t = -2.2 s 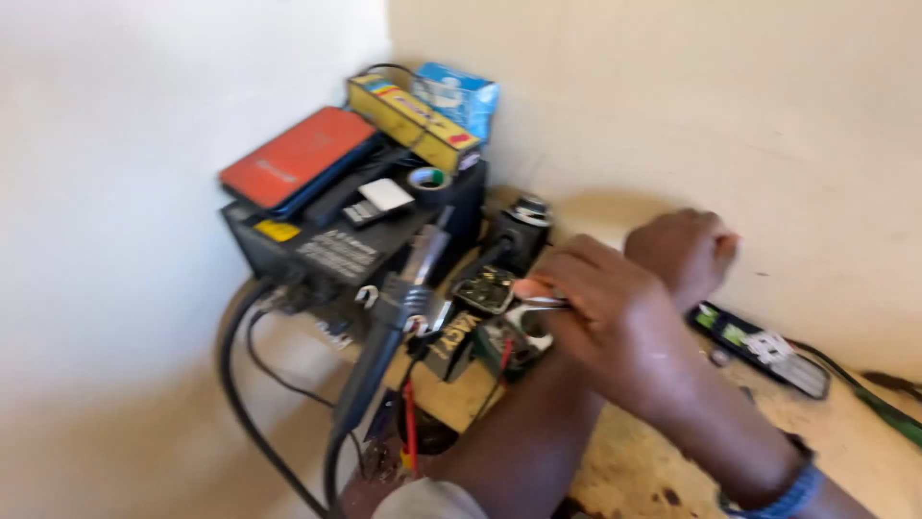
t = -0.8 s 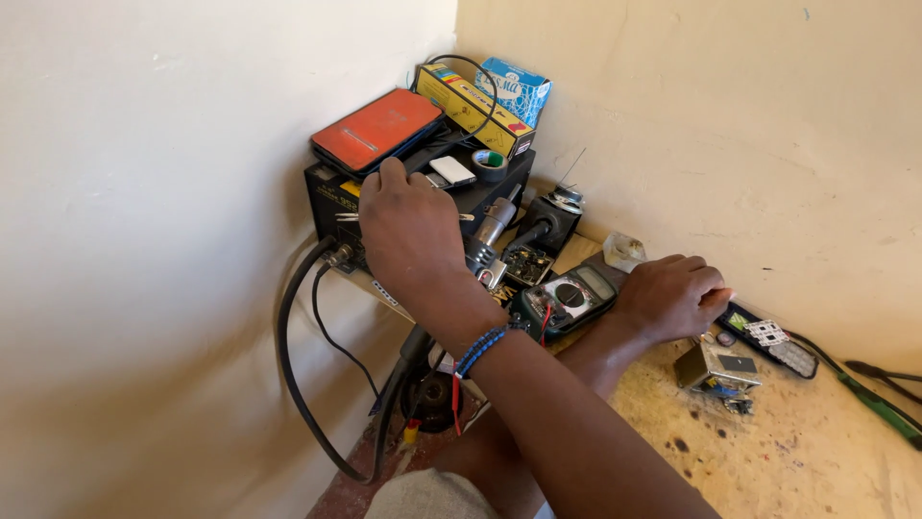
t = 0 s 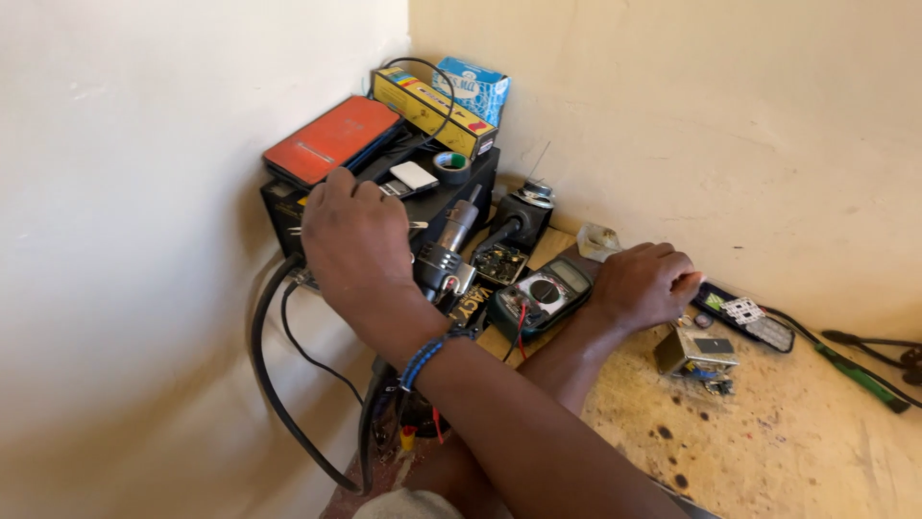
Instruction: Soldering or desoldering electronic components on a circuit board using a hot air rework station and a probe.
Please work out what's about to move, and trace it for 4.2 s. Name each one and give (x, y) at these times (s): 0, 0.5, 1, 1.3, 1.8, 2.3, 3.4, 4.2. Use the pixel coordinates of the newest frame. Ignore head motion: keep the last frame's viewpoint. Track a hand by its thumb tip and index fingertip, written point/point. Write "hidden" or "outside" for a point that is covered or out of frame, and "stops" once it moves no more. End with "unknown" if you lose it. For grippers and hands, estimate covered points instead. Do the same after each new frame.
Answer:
metal tweezers: (356, 228) (352, 229) (352, 224) (575, 195) (797, 261) (775, 262) (759, 228) (753, 236)
left hand: (689, 274)/(681, 281) (687, 273)/(677, 281) (688, 271)/(678, 278) (693, 275)/(684, 279) (763, 234)/(752, 238) (772, 265)/(773, 258) (773, 241)/(769, 250) (773, 247)/(768, 254)
right hand: (325, 232)/(339, 207) (334, 213)/(333, 208) (327, 219)/(327, 203) (562, 186)/(580, 196) (778, 260)/(772, 273) (761, 269)/(747, 283) (771, 272)/(758, 269) (762, 284)/(750, 279)

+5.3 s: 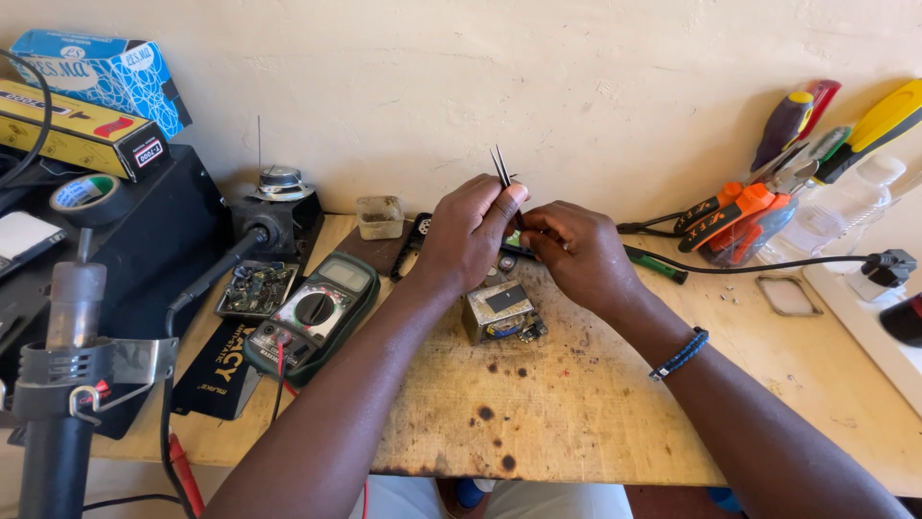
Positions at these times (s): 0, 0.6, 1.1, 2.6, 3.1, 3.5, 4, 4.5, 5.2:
hot air gun with black hose: (63, 378) (63, 378) (63, 378) (373, 69) (580, 163) (547, 197) (521, 211) (509, 192) (502, 194)
metal tweezers: (507, 183) (495, 179) (505, 185) hidden hidden hidden (570, 151) (693, 129) (602, 279)
left hand: (514, 188)/(515, 212) (502, 176)/(513, 188) (511, 178)/(500, 204) (475, 180)/(485, 197) (535, 140)/(560, 166) (606, 220)/(597, 202) (562, 207)/(576, 150) (550, 203)/(531, 153) (509, 121)/(504, 131)
right hand: (529, 227)/(517, 222) (527, 217)/(520, 222) (243, 335)/(244, 321) (139, 109)/(198, 119) (533, 109)/(556, 132) (533, 141)/(515, 133) (574, 168)/(579, 141) (720, 96)/(712, 113) (601, 283)/(593, 270)

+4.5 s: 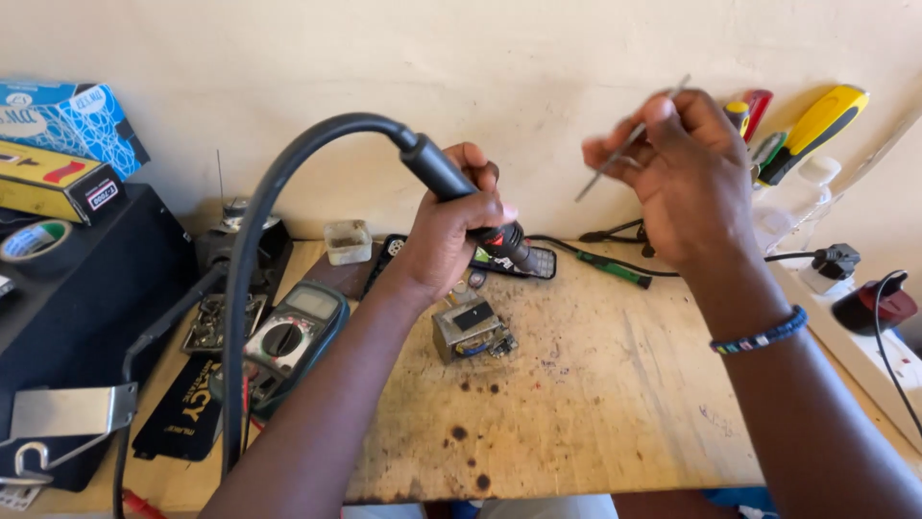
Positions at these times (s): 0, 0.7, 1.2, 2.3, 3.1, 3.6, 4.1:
hot air gun with black hose: (470, 205) (464, 208) (497, 225) (527, 252) stops
metal tweezers: (632, 138) (567, 285) (557, 321) (558, 340) stops
left hand: (505, 215)/(483, 168) (456, 139)/(456, 148) (530, 183)/(513, 180) (552, 228)/(535, 169) (555, 235)/(542, 178) stops
right hand: (654, 107)/(647, 123) (566, 288)/(557, 276) (548, 325)/(545, 318) (547, 343)/(549, 341) stops

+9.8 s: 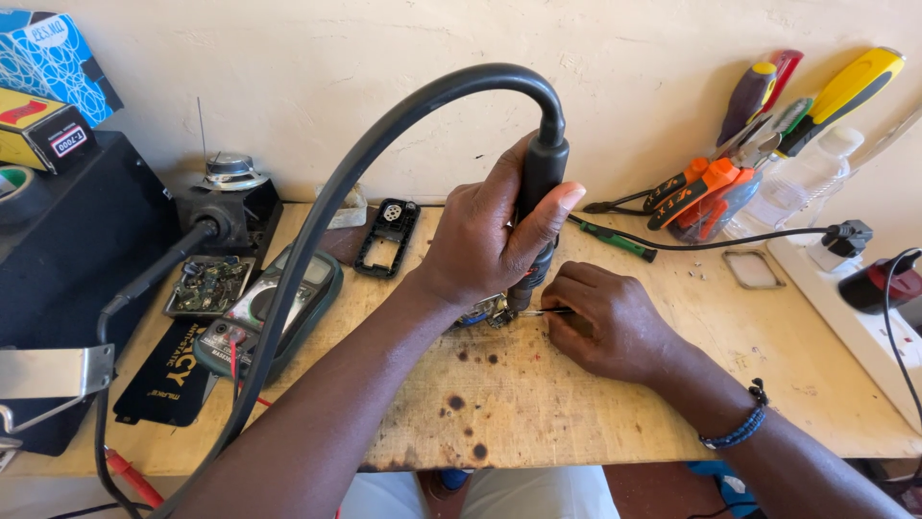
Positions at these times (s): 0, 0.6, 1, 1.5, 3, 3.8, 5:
hot air gun with black hose: (536, 222) (537, 222) (536, 222) (531, 218) (492, 184) (492, 183) (500, 185)
metal tweezers: (553, 311) (553, 312) (552, 312) (553, 315) (529, 310) (564, 261) (555, 272)
small circuit board with metal block: (481, 313) (481, 313) (481, 313) (481, 313) (472, 299) stops
left hand: (569, 200)/(557, 143) (569, 199)/(559, 144) (567, 198)/(556, 143) (566, 194)/(549, 136) (506, 147)/(493, 97) (508, 142)/(495, 101) (518, 151)/(507, 105)
right hand: (539, 312)/(548, 311) (537, 311)/(549, 312) (538, 311)/(550, 314) (543, 313)/(546, 312) (534, 306)/(538, 311) (566, 261)/(561, 254) (549, 275)/(544, 269)

